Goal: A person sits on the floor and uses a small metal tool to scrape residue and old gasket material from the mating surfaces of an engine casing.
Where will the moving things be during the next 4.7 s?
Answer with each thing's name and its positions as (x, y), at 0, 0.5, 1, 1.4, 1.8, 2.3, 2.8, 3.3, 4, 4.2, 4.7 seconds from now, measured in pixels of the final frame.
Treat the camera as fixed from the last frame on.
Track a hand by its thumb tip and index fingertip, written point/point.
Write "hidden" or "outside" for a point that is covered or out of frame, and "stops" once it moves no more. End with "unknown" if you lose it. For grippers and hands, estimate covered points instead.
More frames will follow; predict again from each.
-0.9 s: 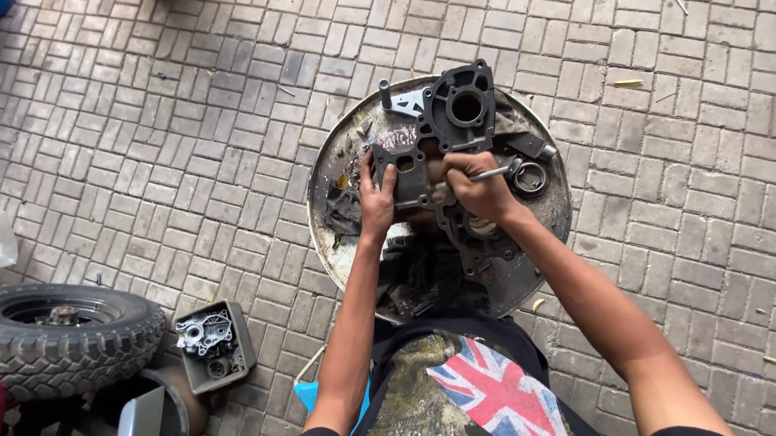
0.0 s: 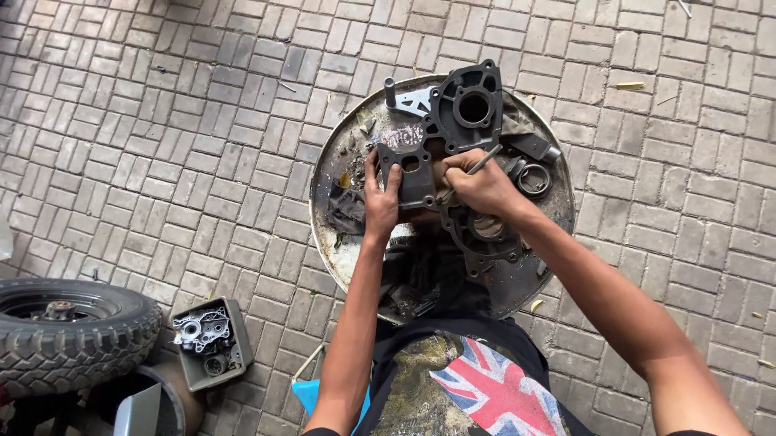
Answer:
thin metal scraper tool: (479, 165) (487, 180) (485, 167) (478, 171) (473, 166) (470, 161) (450, 155) (464, 154) (484, 176) (489, 167) (486, 186)
left hand: (398, 167)/(379, 143) (398, 161)/(379, 137) (398, 164)/(379, 139) (399, 164)/(381, 140) (398, 162)/(381, 138) (401, 159)/(385, 136) (400, 156)/(385, 133) (397, 156)/(381, 133) (404, 151)/(387, 132) stops
right hand: (454, 181)/(451, 195) (457, 177)/(454, 195) (459, 177)/(455, 194) (457, 176)/(449, 190) (457, 173)/(444, 187) (451, 176)/(439, 191) (439, 168)/(432, 183) (448, 166)/(433, 179) (462, 165)/(450, 180) (463, 167)/(453, 180) (468, 174)/(453, 185)

